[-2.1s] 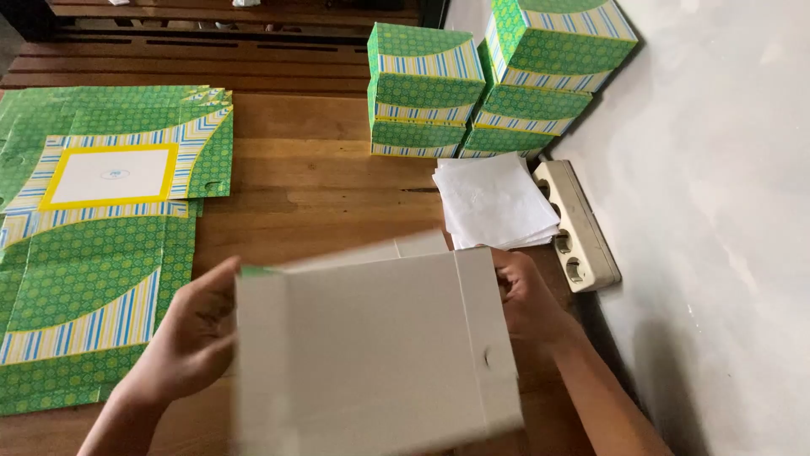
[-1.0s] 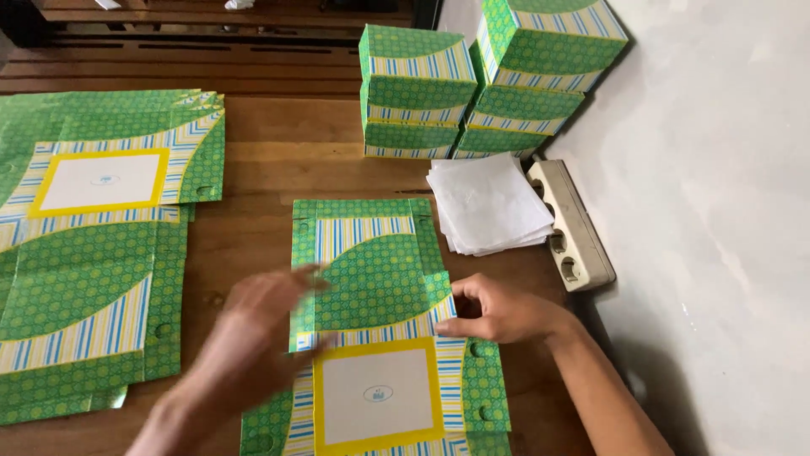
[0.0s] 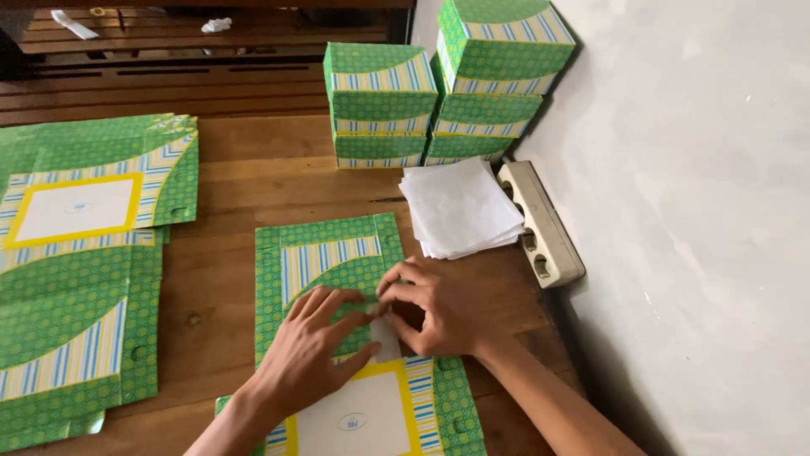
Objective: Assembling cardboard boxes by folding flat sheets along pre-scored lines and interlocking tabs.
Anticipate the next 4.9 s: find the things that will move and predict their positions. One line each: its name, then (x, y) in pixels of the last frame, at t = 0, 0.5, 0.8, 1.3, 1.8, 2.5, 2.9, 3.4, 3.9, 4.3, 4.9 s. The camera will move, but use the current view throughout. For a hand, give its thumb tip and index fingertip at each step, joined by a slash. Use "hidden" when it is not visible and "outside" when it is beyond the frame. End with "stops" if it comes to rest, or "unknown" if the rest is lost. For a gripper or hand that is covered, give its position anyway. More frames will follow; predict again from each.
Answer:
green patterned cardboard box blank: (348, 361) (334, 373) (334, 376) (334, 378) (334, 378) (337, 376) (336, 378) (331, 375) (332, 377) (332, 379) (325, 381)
left hand: (378, 345)/(373, 317) (373, 362)/(362, 338) (373, 365)/(364, 337) (372, 362)/(361, 340) (373, 364)/(362, 338) (371, 364)/(362, 339) (371, 363)/(362, 338) (284, 408)/(260, 335) (283, 405)/(256, 353) (288, 405)/(256, 341) (280, 338)/(262, 304)
right hand: (386, 319)/(382, 313) (377, 315)/(360, 278) (377, 344)/(355, 278) (382, 377)/(356, 273) (375, 324)/(358, 272) (385, 369)/(359, 277) (385, 375)/(357, 281) (380, 320)/(357, 281) (368, 355)/(315, 324) (372, 357)/(315, 333) (371, 359)/(311, 335)

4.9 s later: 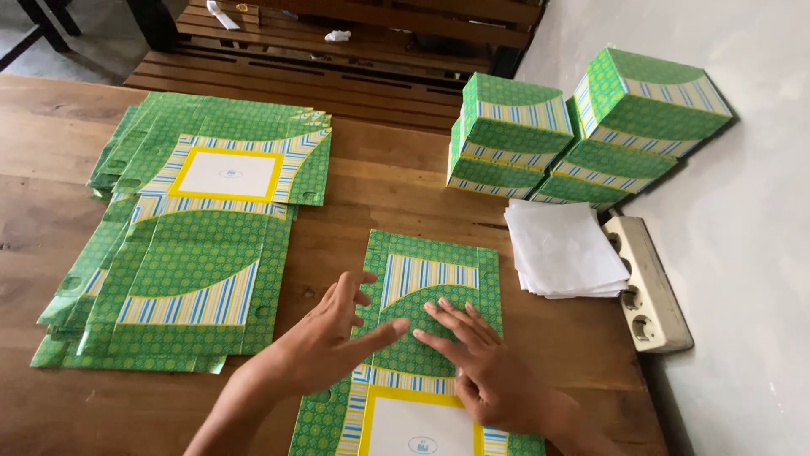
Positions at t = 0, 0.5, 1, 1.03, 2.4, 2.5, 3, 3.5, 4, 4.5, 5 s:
green patterned cardboard box blank: (418, 380) (420, 380) (421, 379) (422, 379) (441, 380) (444, 380) stops
left hand: (403, 327)/(378, 292) (375, 274)/(365, 261) (359, 257)/(364, 250) (358, 258)/(364, 251) (417, 365)/(423, 335) (421, 369)/(427, 345) (412, 331)/(414, 323) (399, 349)/(398, 311) (405, 346)/(405, 309) (397, 333)/(401, 309) (406, 392)/(417, 295)
right hand: (462, 371)/(414, 332) (459, 371)/(415, 331) (459, 368)/(416, 329) (459, 367)/(416, 329) (476, 357)/(428, 332) (476, 355)/(429, 322) (463, 364)/(414, 343) (466, 358)/(419, 340) (432, 376)/(410, 331) (436, 371)/(417, 335) (435, 372)/(416, 334)

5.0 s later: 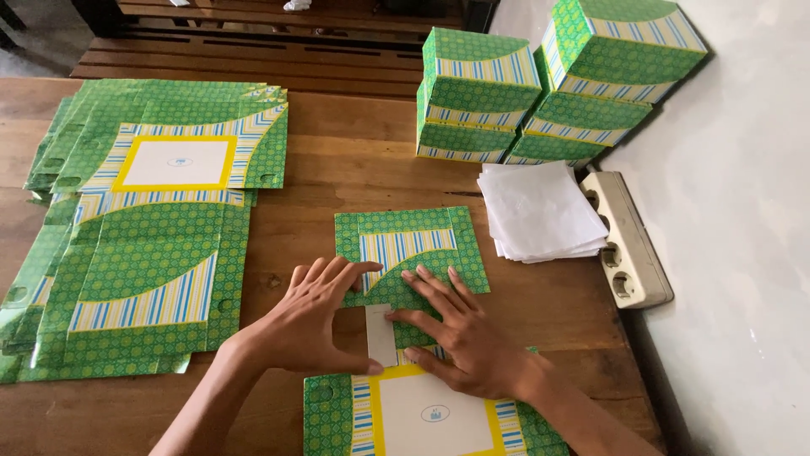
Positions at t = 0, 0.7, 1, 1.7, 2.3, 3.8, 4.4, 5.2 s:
green patterned cardboard box blank: (419, 353) (419, 354) (419, 353) (419, 353) (425, 343) (393, 329) (396, 329) (416, 312)
left hand: (378, 374)/(385, 273) (365, 302)/(373, 269) (368, 328)/(376, 270) (368, 311)/(377, 273) (365, 363)/(383, 292) (287, 311)/(283, 309) (313, 308)/(308, 315) (357, 303)/(315, 305)
right hand: (405, 351)/(385, 314) (405, 351)/(385, 314) (406, 351)/(387, 314) (406, 353)/(385, 313) (494, 313)/(473, 317) (477, 304)/(480, 276) (467, 308)/(472, 296) (480, 274)/(501, 228)

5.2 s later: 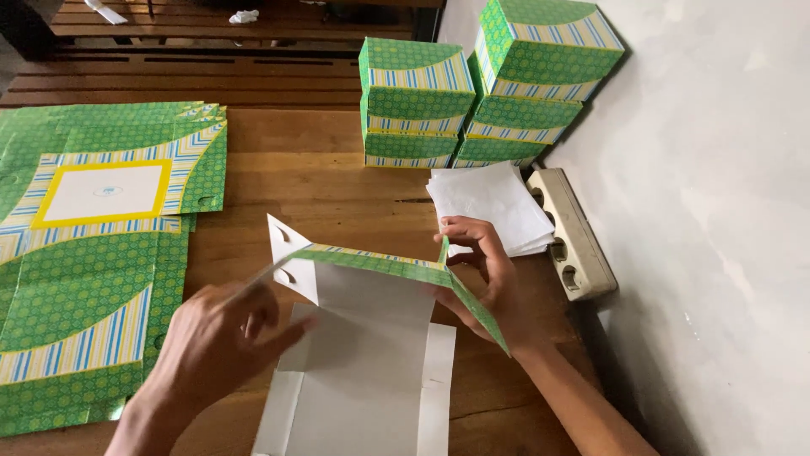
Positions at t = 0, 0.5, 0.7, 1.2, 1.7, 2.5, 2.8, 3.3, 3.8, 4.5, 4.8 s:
green patterned cardboard box blank: (367, 329) (372, 337) (359, 327) (362, 341) (348, 361) (349, 364) (344, 375) (343, 384) stops
left hand: (309, 324)/(263, 331) (290, 286)/(285, 280) (283, 311)/(269, 298) (371, 383)/(374, 311) (382, 381)/(364, 338) (382, 375)/(379, 335) (380, 390)/(387, 345) (394, 407)/(386, 312) (390, 403)/(387, 317) (381, 384)/(387, 317) (381, 384)/(385, 318)
right hand: (426, 286)/(444, 237) (431, 283)/(438, 231) (414, 285)/(431, 241) (456, 272)/(473, 218) (446, 306)/(433, 232) (383, 345)/(373, 293) (402, 320)/(390, 295) (397, 321)/(389, 291) (395, 369)/(379, 281) (394, 400)/(378, 276) (389, 359)/(378, 283)

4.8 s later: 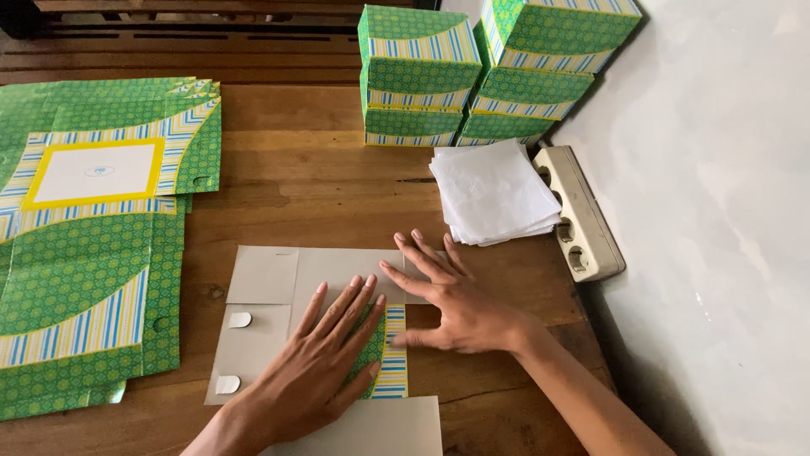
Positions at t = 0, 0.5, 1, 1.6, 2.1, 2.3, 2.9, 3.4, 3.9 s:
green patterned cardboard box blank: (346, 371) (346, 371) (346, 372) (345, 371) (347, 372) (347, 372) (340, 374) (342, 372) (365, 372)
left hand: (383, 367)/(387, 301) (384, 368)/(389, 299) (386, 370)/(389, 298) (384, 369)/(389, 299) (384, 369)/(388, 300) (384, 368)/(389, 299) (318, 334)/(305, 266) (291, 350)/(229, 283) (295, 338)/(267, 283)
right hand: (392, 342)/(380, 265) (400, 312)/(383, 264) (401, 404)/(381, 262) (395, 330)/(382, 265) (401, 314)/(384, 265) (395, 342)/(383, 263) (390, 354)/(383, 262) (391, 335)/(343, 310) (404, 323)/(359, 325)

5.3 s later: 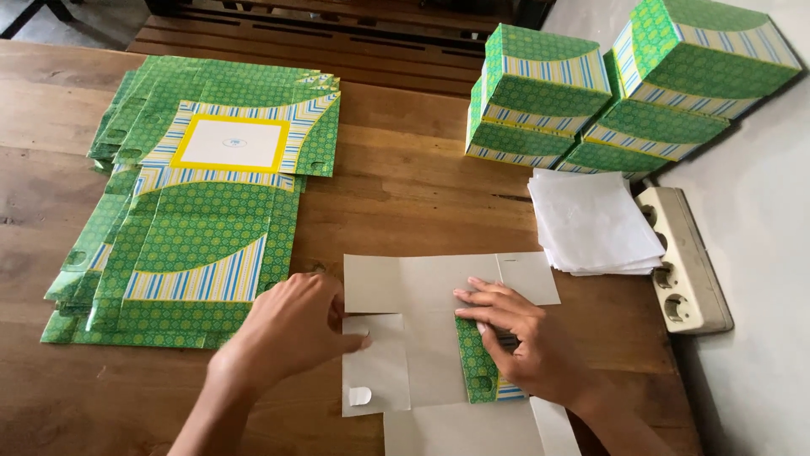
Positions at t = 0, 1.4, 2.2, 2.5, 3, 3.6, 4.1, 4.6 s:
green patterned cardboard box blank: (449, 374) (452, 371) (468, 373) stops
left hand: (364, 344)/(333, 328) (419, 323)/(387, 304) (443, 401)/(445, 316) (430, 422)/(447, 305) (412, 313)/(416, 286) (417, 370)/(424, 290) (422, 400)/(436, 281) (417, 333)/(434, 281)
right hand: (481, 324)/(455, 318) (481, 324)/(456, 317) (452, 362)/(448, 297) stops

